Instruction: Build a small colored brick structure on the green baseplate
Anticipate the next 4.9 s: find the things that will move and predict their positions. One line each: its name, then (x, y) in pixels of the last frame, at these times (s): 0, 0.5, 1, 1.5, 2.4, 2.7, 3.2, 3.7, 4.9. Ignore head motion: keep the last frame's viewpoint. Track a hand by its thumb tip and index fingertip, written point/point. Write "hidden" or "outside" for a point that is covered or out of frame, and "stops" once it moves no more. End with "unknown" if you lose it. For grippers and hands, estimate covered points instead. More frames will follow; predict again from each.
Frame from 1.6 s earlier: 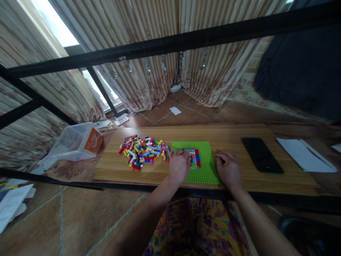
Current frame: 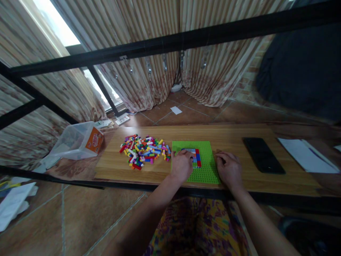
left hand: (191, 159)/(195, 158) (192, 159)/(195, 159) (189, 157)/(193, 156) (190, 156)/(185, 148) (192, 156)/(187, 146) (167, 162)/(169, 155) (142, 160)/(142, 155) (141, 157)/(145, 153) (155, 155)/(156, 152)

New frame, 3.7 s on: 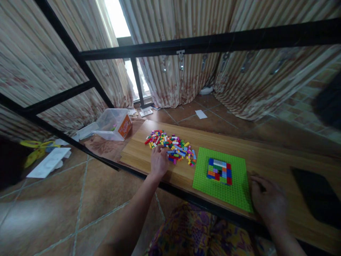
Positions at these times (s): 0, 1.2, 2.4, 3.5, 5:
small yellow brick: hidden hidden (199, 169) (203, 185) (214, 189)
small yellow brick: hidden hidden (193, 167) (189, 171) (187, 160)
left hand: (166, 153)/(170, 150) (181, 156)/(182, 152) (197, 172)/(197, 163) (190, 176)/(191, 171) (218, 193)/(215, 189)
right hand: (255, 182)/(251, 179) (255, 182)/(251, 178) (228, 176)/(219, 173) (206, 185)/(203, 180) (215, 195)/(212, 193)

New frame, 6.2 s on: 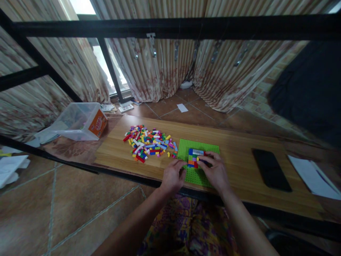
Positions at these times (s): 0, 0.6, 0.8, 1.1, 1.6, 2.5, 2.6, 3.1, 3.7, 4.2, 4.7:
left hand: (184, 171)/(188, 166) (185, 171)/(188, 165) (190, 170)/(194, 161) (193, 167)/(197, 160) (194, 162)/(198, 159) (194, 156)/(193, 157) (195, 156)/(194, 158) (195, 157)/(193, 159) (197, 158)/(195, 161) (198, 160)/(199, 160) (198, 159)/(200, 160)
right hand: (198, 161)/(198, 158) (198, 159)/(198, 158) (199, 160)/(198, 158) (199, 159)/(199, 158) (198, 159)/(198, 157) (230, 165)/(223, 163) stops

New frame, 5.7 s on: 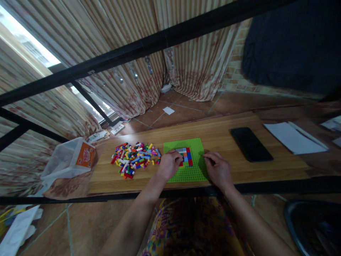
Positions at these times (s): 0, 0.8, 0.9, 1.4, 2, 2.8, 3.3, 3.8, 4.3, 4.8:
green baseplate with brick structure: (185, 159) (185, 159) (185, 159) (185, 159) (185, 159) (185, 159) (185, 159) (194, 160) (182, 160) (183, 161)
left hand: (180, 159)/(183, 163) (181, 159)/(183, 163) (181, 159)/(183, 163) (181, 162)/(184, 161) (181, 167)/(182, 159) (175, 176)/(173, 162) (167, 178)/(166, 166) (165, 168)/(163, 159) (159, 168)/(162, 159) (160, 168)/(163, 160)
right hand: (206, 158)/(202, 157) (206, 158)/(202, 157) (207, 158)/(202, 157) (206, 158)/(202, 157) (206, 158)/(202, 158) (203, 158)/(202, 156) (172, 165)/(186, 149) (191, 165)/(191, 148) (189, 168)/(173, 152) (176, 134)/(182, 124)

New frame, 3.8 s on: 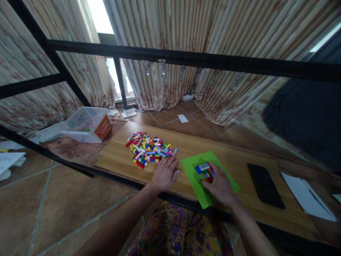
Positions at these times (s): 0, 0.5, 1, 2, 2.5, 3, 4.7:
green baseplate with brick structure: (209, 176) (197, 171) stops
left hand: (179, 172)/(179, 162) (174, 169)/(179, 162) (175, 169)/(179, 163) (175, 168)/(179, 161) (209, 168)/(207, 156) stops
right hand: (204, 179)/(208, 163) (201, 181)/(190, 160) (205, 145)/(211, 138) (192, 151)/(193, 146) (257, 179)/(278, 182) (250, 175)/(273, 181) (278, 181)/(278, 188)

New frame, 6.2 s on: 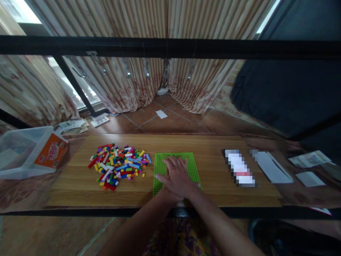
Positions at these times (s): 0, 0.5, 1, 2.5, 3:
right hand: (155, 176)/(163, 161) (153, 176)/(161, 163) (173, 174)/(175, 163) (180, 186)/(184, 170) (179, 187)/(182, 171)

